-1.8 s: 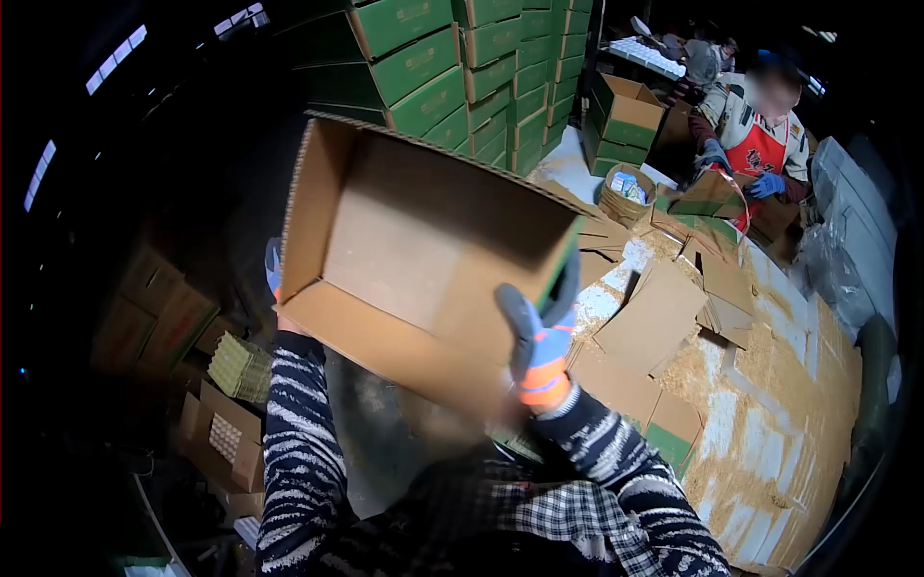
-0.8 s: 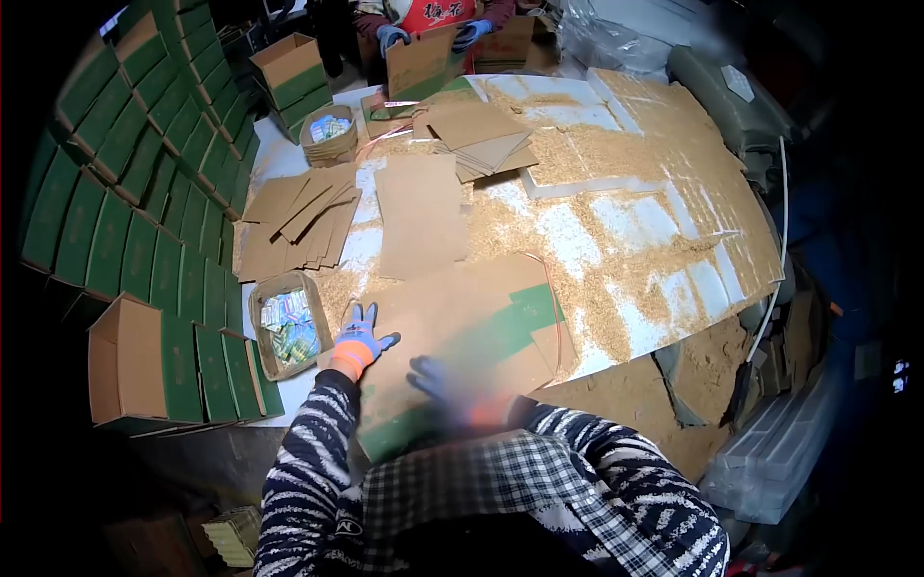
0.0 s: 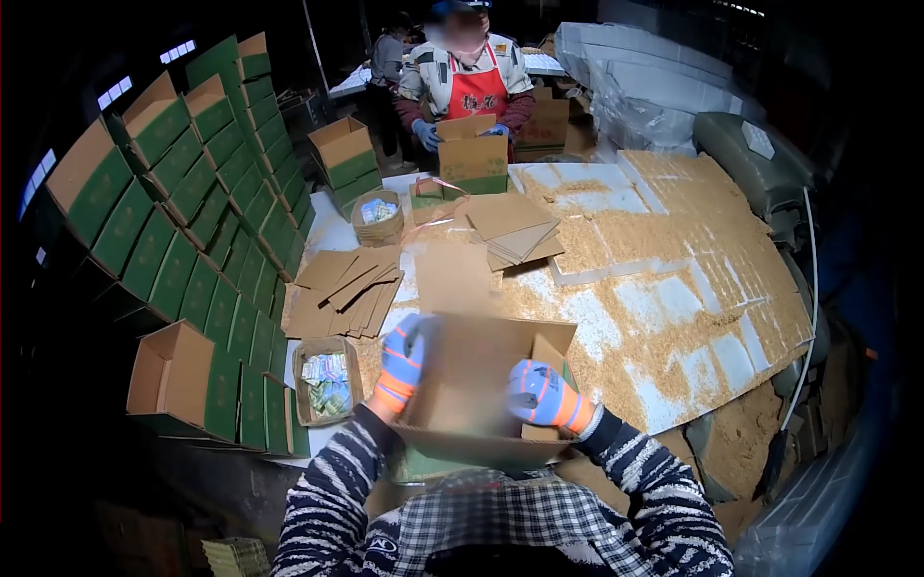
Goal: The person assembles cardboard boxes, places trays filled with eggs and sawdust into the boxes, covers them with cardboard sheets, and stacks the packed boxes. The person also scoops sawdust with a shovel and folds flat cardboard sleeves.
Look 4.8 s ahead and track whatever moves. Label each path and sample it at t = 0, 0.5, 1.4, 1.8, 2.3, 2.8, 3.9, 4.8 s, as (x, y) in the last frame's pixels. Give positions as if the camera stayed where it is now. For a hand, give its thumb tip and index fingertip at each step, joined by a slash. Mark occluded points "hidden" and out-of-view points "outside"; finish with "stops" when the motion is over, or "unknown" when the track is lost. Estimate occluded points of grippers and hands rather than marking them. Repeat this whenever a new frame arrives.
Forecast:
green and brown cardboard box: (484, 389) (497, 379) (520, 337) (501, 350) (490, 366) (457, 379) (487, 370) (487, 370)
white foam tray with sawdust: hidden hidden hidden (553, 309) (606, 321) (548, 311) (490, 379) (490, 379)
brown cardboard sheet: (453, 278) (453, 278) (453, 278) (453, 278) (453, 278) (453, 278) (446, 291) (460, 222)
left hand: (432, 335)/(437, 322) (422, 358)/(431, 346) (441, 365)/(440, 345) (430, 359)/(414, 336) (421, 366)/(410, 335) (424, 350)/(409, 332) (378, 372)/(368, 361) (323, 356)/(322, 353)
right hand: (509, 411)/(504, 405) (502, 416)/(483, 382) (581, 281)/(582, 266) (578, 266)/(587, 251) (643, 312)/(652, 310) (609, 292)/(610, 266) (466, 295)/(445, 294) (508, 238)/(492, 222)

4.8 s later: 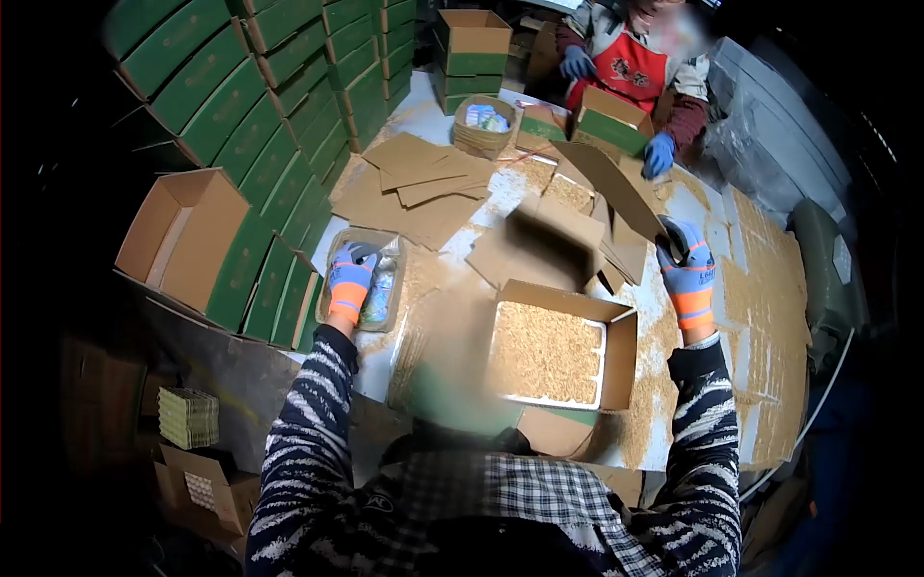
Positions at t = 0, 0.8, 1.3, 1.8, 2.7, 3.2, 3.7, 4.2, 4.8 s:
green and brown cardboard box: (560, 351) (560, 351) (560, 351) (560, 351) (215, 220) (169, 226) stops
green and brown cardboard box: hidden hidden hidden hidden hidden (514, 373) (519, 390) (588, 411) (590, 396)
brown cardboard sheet: (614, 192) (648, 292) (593, 295) (559, 361) (241, 205) (174, 210) hidden hidden hidden
left hand: (378, 259)/(376, 254) (359, 284)/(351, 286) (508, 341)/(512, 313) (471, 339)/(475, 316) (113, 295)/(99, 291) (153, 310)/(138, 303) (467, 362)/(459, 324) (528, 354)/(530, 333) (546, 361)/(563, 353)
right hand: (661, 242)/(658, 219) (691, 356)/(697, 338) (641, 366)/(635, 352) (632, 370)/(639, 336) (298, 264)/(372, 185) (287, 289)/(294, 255) (480, 428)/(482, 393) (609, 432)/(622, 417) (587, 435)/(591, 383)

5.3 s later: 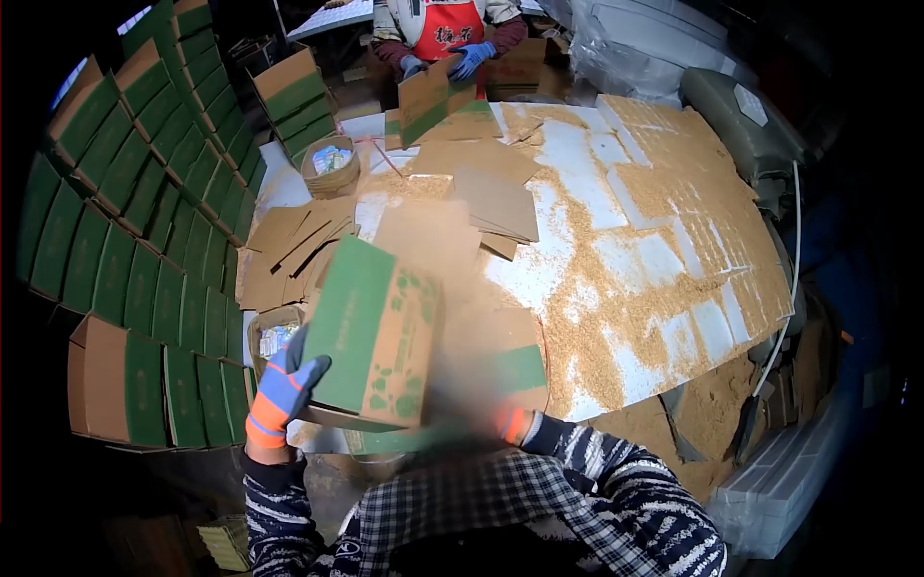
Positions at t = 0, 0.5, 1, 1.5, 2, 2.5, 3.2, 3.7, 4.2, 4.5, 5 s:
green and brown cardboard box: (371, 335) (408, 350) (397, 344) (400, 349) (407, 366) (409, 366) (423, 362) stops
white foam tray with sawdust: hidden (420, 183) (420, 183) (421, 219) (432, 260) (490, 203) (419, 363) (424, 373) (435, 364) stops
brown cardboard sheet: (426, 238) (424, 247) (501, 277) (509, 281) (518, 285) (530, 290) (530, 290) (530, 290) (534, 274) (536, 277) (540, 257)
left hand: (333, 366)/(330, 330) (364, 391)/(358, 367) (339, 371)/(314, 344) (343, 378)/(322, 346) (343, 383)/(322, 351) (347, 372)/(326, 344) (315, 359)/(301, 341) (285, 361)/(285, 357) (261, 362)/(257, 362) (265, 354)/(257, 366) (408, 389)/(392, 358)
right hand: (445, 393)/(436, 357) (375, 268)/(361, 241) (467, 230)/(467, 220) (437, 205)/(443, 189) (446, 239)/(458, 230) (559, 184)/(557, 161) (456, 320)/(455, 281) (469, 344)/(470, 340) (559, 317)/(552, 282) (555, 330)/(548, 296) (591, 276)/(583, 259)

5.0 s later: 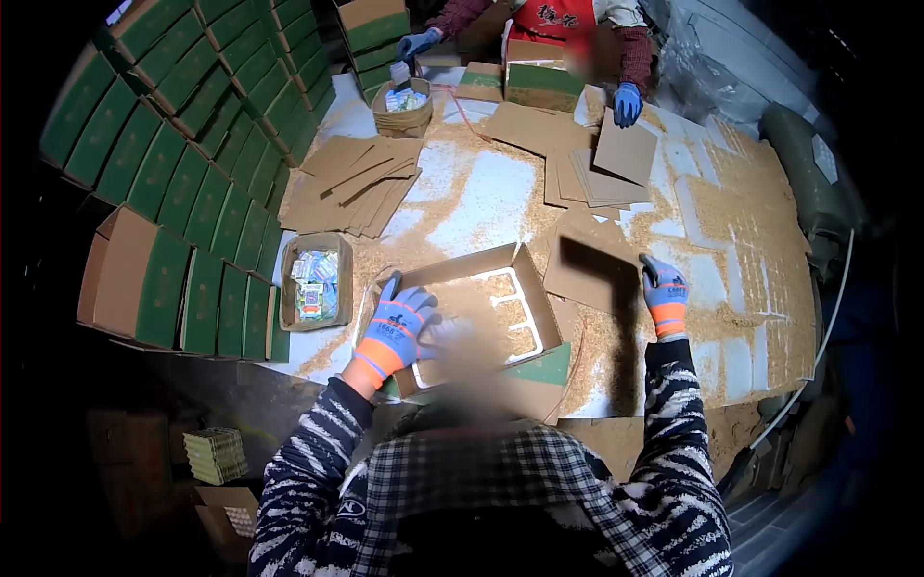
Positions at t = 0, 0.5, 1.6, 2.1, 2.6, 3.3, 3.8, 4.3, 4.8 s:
green and brown cardboard box: (465, 317) (459, 324) (316, 224) (78, 277) hidden hidden hidden hidden hidden
brown cardboard sheet: (599, 242) (460, 330) (290, 248) (86, 278) hidden hidden hidden hidden hidden
left hand: (438, 341)/(430, 306) (402, 309)/(388, 276) (158, 361)/(150, 319) (108, 309)/(104, 300) unknown
right hand: (644, 276)/(640, 257) (501, 366)/(483, 355) (372, 266)/(357, 230) (100, 275)/(138, 220) unknown

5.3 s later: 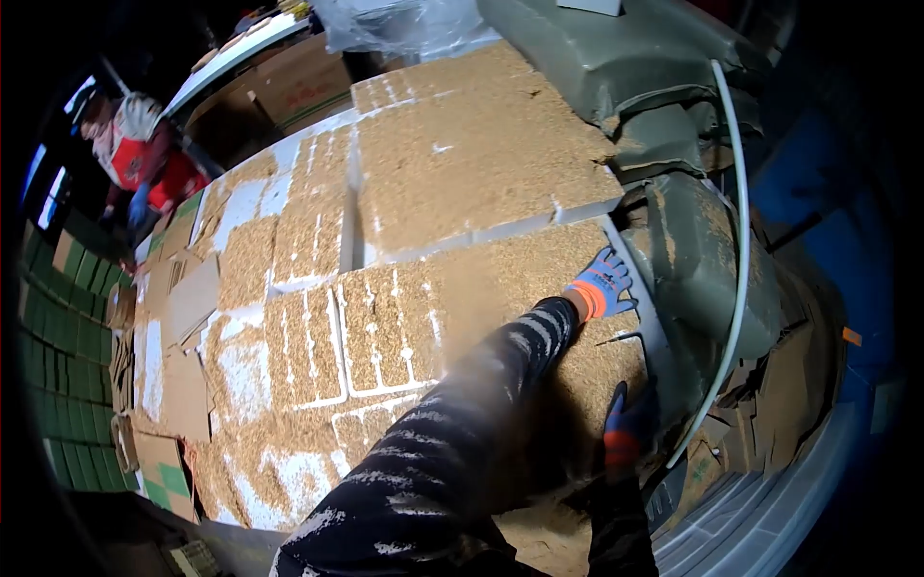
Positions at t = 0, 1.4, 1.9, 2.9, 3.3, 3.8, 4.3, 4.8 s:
green and brown cardboard box: (163, 469) (163, 469) (163, 469) (163, 469) (163, 469) (172, 477) (124, 464) (125, 471)
white foam tray with sawdust: hidden (238, 487) (236, 490) (235, 449) (208, 473) stops
row of sawdust-filled foam trays: (448, 317) (264, 343) stops
white foam tray with sawdust: hidden (370, 454) (370, 454) (352, 465) (278, 497) stops
row of sawdust-filled foam trays: (476, 188) (482, 203) (347, 235) (249, 257) stops
left hand: (632, 305)/(627, 283) (319, 500)/(296, 469) (312, 495)/(293, 465) (235, 522)/(219, 500) (178, 534)/(167, 517) (149, 486)/(137, 474) (104, 475)/(101, 467) (94, 450)/(94, 440)
right hand: (621, 386)/(654, 378) (622, 199)/(609, 174) (486, 227)/(492, 209) (363, 484)/(388, 466) (183, 485)/(166, 461) (171, 523)/(159, 508) (104, 472)/(92, 455) (108, 508)/(113, 507)

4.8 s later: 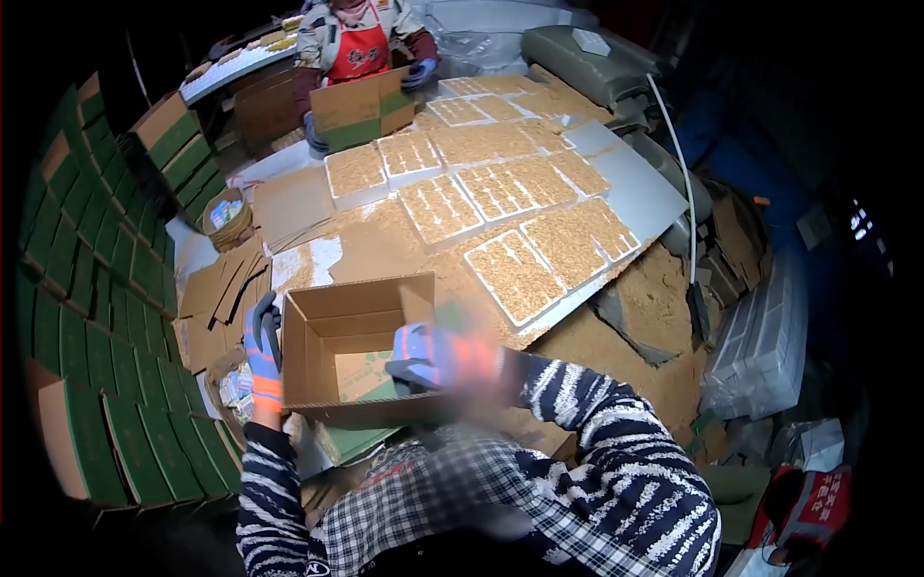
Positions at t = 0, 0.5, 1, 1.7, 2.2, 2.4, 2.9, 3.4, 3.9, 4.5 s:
green and brown cardboard box: (361, 349) (375, 344) (357, 324) (369, 348) (390, 369) (376, 350) (391, 343) (399, 335) stops
white foam tray with sawdust: (515, 276) (515, 276) (515, 276) (516, 250) (392, 307) (376, 328) (390, 337) (390, 337) (390, 337) hidden
brown cardboard sheet: (378, 248) (378, 248) (378, 248) (378, 248) (375, 248) (374, 248) (370, 249) (357, 232) (345, 245) (391, 341)
small printed packet: hidden hidden hidden hidden hidden hidden hidden (245, 409) (288, 340) hidden
left hand: (286, 322)/(283, 307) (317, 343)/(325, 328) (358, 349)/(356, 314) (305, 354)/(287, 339) (323, 355)/(303, 333) (322, 365)/(294, 332) (324, 350)/(301, 326) (250, 411)/(235, 416) (288, 366)/(279, 347) (345, 392)/(331, 373)
right hand: (398, 389)/(402, 386) (400, 382)/(368, 356) (409, 366)/(402, 357) (535, 273)/(566, 262) (420, 286)/(417, 228) (408, 307)/(407, 264) (409, 240)/(383, 226) (393, 216)/(378, 211) (410, 236)/(390, 226) (450, 292)/(434, 267)

